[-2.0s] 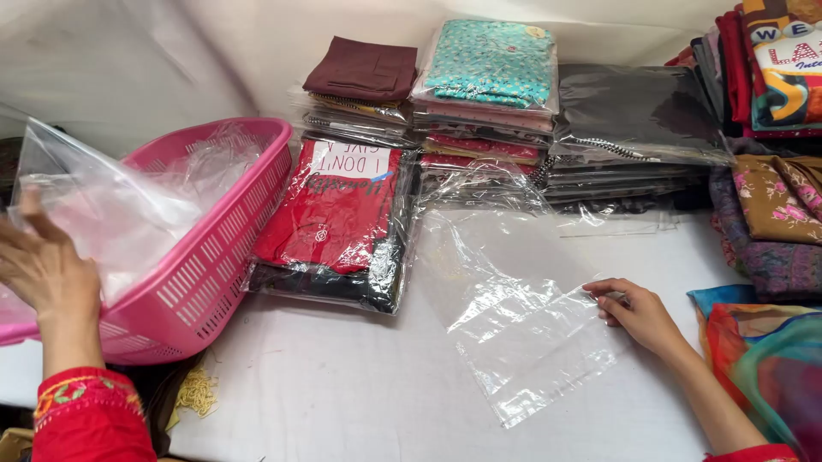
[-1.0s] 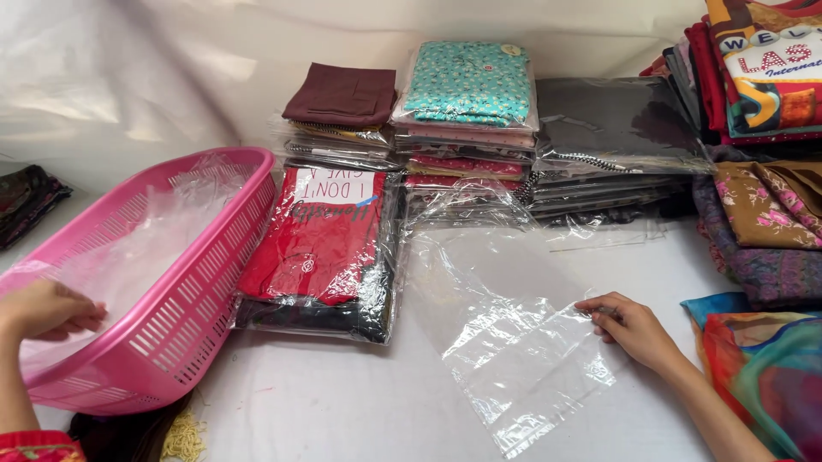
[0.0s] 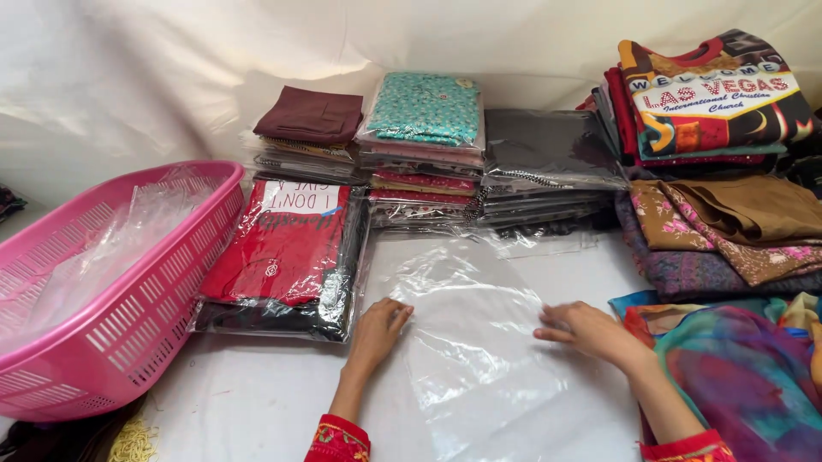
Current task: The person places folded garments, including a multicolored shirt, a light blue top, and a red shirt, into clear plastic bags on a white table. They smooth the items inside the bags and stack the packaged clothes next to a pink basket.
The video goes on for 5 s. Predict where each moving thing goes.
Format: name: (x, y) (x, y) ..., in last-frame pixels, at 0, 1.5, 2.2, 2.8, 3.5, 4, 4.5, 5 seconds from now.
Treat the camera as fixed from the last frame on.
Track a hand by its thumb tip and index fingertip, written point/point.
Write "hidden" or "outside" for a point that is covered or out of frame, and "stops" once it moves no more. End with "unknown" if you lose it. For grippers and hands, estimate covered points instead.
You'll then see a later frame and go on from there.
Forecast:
clear plastic bag: (475, 340) (494, 351) (484, 356) (484, 367) (479, 345) (482, 336) (453, 313) (432, 304)
multicolored Las Vegas shirt: (713, 94) (713, 94) (713, 94) (713, 94) (713, 94) (713, 94) (713, 94) (647, 90)
left hand: (411, 312)/(408, 308) (405, 264)/(400, 262) (395, 242)/(404, 247) (460, 357)/(454, 301) (477, 320)/(455, 278) (495, 337)/(483, 291) (540, 348)/(531, 332) (533, 352)/(532, 338)
right hand: (540, 336)/(547, 320) (538, 254)/(531, 231) (546, 239)/(546, 225) (510, 331)/(499, 291) (550, 291)/(562, 204) (717, 282)/(804, 286) (669, 176)/(663, 145) (663, 159)/(649, 123)

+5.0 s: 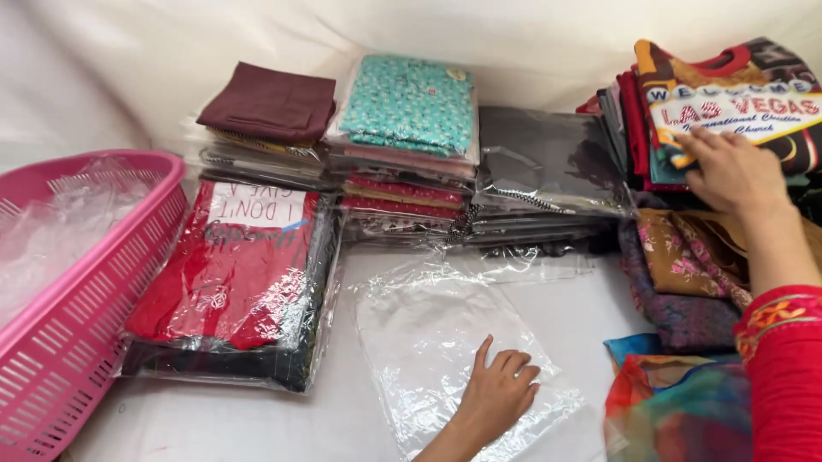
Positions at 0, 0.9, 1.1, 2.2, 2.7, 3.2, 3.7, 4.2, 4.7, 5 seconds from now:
clear plastic bag: (456, 353) (456, 353) (456, 353) (456, 353) (456, 353) (456, 353) (429, 406) (436, 396) (441, 398) (444, 397)
multicolored Las Vegas shirt: (732, 109) (763, 145) (770, 152) (543, 417) (528, 434) outside (567, 379) (656, 442) outside outside
left hand: (534, 390)/(534, 373) (535, 387)/(527, 368) (543, 390)/(530, 362) (457, 352)/(454, 330) (462, 386)/(445, 361) (464, 384)/(448, 336) (482, 446)/(476, 395) outside/(508, 427) (497, 448)/(492, 441) (489, 419)/(485, 416)

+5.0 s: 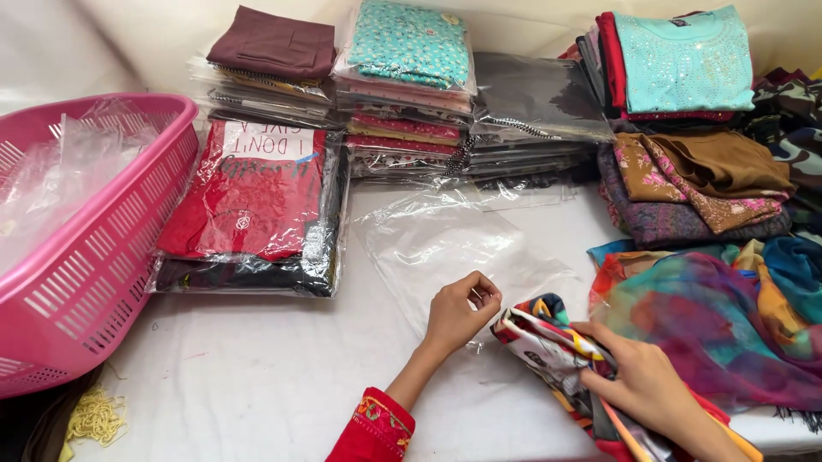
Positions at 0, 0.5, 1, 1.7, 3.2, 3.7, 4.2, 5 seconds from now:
clear plastic bag: (462, 276) (459, 268) (451, 261) (444, 267) (441, 266) (453, 263) stops
multicolored Las Vegas shirt: (584, 379) (573, 365) (573, 364) (566, 363) (543, 358) (538, 344) (535, 344) (527, 334)
left hand: (496, 298)/(493, 298) (491, 283)/(485, 284) (492, 287)/(487, 289) (502, 319)/(494, 310) (500, 318)/(496, 282) (428, 293)/(391, 279) (391, 298)/(439, 287) (397, 302)/(432, 286)
right hand: (578, 374)/(573, 321) (556, 345)/(552, 291) (542, 338)/(528, 313) (506, 377)/(496, 330) (475, 354)/(485, 311) (492, 338)/(493, 269) (490, 339)/(473, 303) (477, 313)/(464, 275)

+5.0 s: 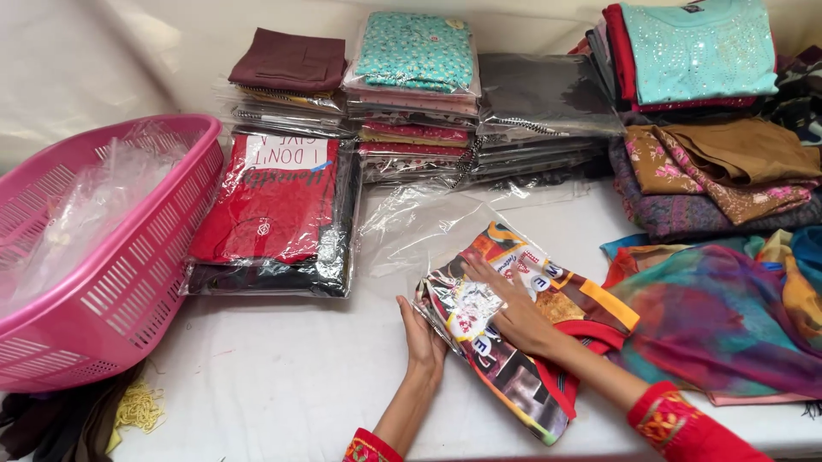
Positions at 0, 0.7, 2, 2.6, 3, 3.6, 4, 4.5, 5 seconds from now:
clear plastic bag: (450, 263) (445, 261) (455, 270) (454, 272) (448, 265) (448, 266) (449, 272) (463, 281) (480, 300)
multicolored Las Vegas shirt: (524, 327) (521, 328) (526, 318) (507, 312) (501, 306) (489, 295) (491, 308) (472, 287) (504, 304)
left hand: (400, 299)/(435, 283) (410, 299)/(439, 285) (388, 272)/(380, 270) (388, 261)/(369, 252) (418, 274)/(369, 260) (519, 338)/(514, 291) (508, 337)/(523, 307) (517, 338)/(531, 301) (435, 285)/(415, 268)
right hand: (475, 307)/(462, 271) (476, 308)/(466, 277) (468, 304)/(455, 268) (441, 325)/(418, 297) (471, 314)/(470, 279) (467, 314)/(447, 269) (475, 319)/(461, 279) (447, 311)/(428, 283) (489, 315)/(471, 268)

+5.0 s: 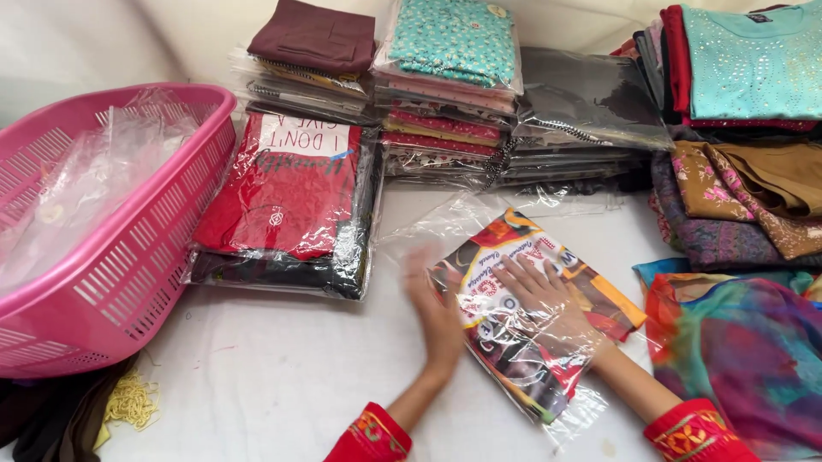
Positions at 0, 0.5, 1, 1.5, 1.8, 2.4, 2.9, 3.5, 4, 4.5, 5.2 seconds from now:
clear plastic bag: (507, 305) (506, 302) (503, 303) (513, 306) (511, 303) (512, 300) (513, 303) (518, 313) (525, 306) (528, 293) (544, 308)
multicolored Las Vegas shirt: (529, 311) (521, 305) (507, 294) (507, 293) (501, 290) (496, 280) (497, 274) (500, 284) (503, 279) (517, 271) (541, 294)
left hand: (460, 286)/(440, 265) (417, 272)/(391, 268) (429, 273)/(403, 270) (444, 284)/(413, 276) (424, 276)/(427, 271) (429, 280)/(428, 275) (527, 362)/(521, 310) (487, 420)/(479, 391) (483, 368)/(468, 351) (451, 348)/(435, 317) (437, 360)/(413, 329)
right hand: (512, 320)/(496, 268) (469, 313)/(453, 272) (447, 303)/(436, 268) (483, 304)/(480, 262) (478, 304)/(475, 262) (539, 366)/(527, 324) (593, 305)/(584, 262) (593, 280)/(590, 259) (608, 277)/(600, 283) (625, 273)/(600, 267) (648, 320)/(640, 301)

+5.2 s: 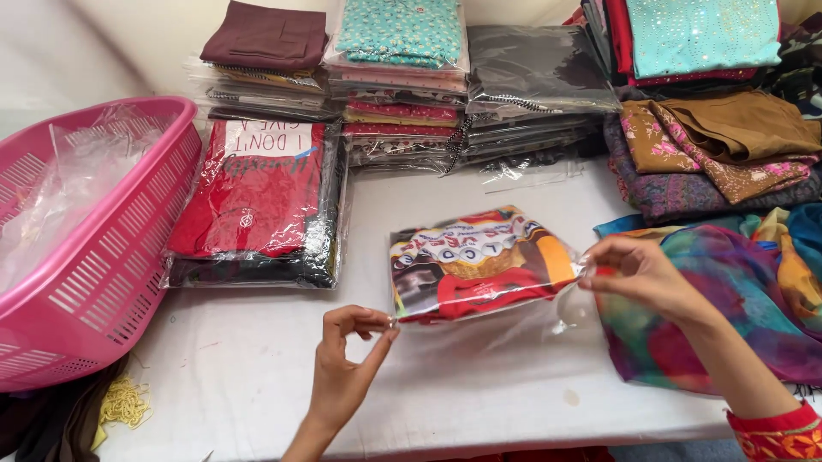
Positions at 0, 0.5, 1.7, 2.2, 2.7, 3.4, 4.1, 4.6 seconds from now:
clear plastic bag: (485, 276) (482, 170) (469, 263) (470, 251) (478, 262) stops
multicolored Las Vegas shirt: (480, 263) (474, 163) (469, 263) (467, 251) (478, 261) (474, 259) (472, 252) (470, 259)
left hand: (394, 334)/(368, 308) (373, 182)/(360, 180) (393, 334)/(424, 306) (461, 295)/(450, 253) (458, 236)/(428, 203) (454, 236)/(425, 205) (404, 288)/(378, 267) (421, 291)/(399, 257)
right hand: (591, 280)/(584, 263) (572, 139)/(580, 125) (584, 309)/(552, 291) (499, 292)/(496, 248) (486, 241)/(497, 203) (481, 243)/(493, 204) (547, 260)/(554, 244) (535, 263)/(529, 257)

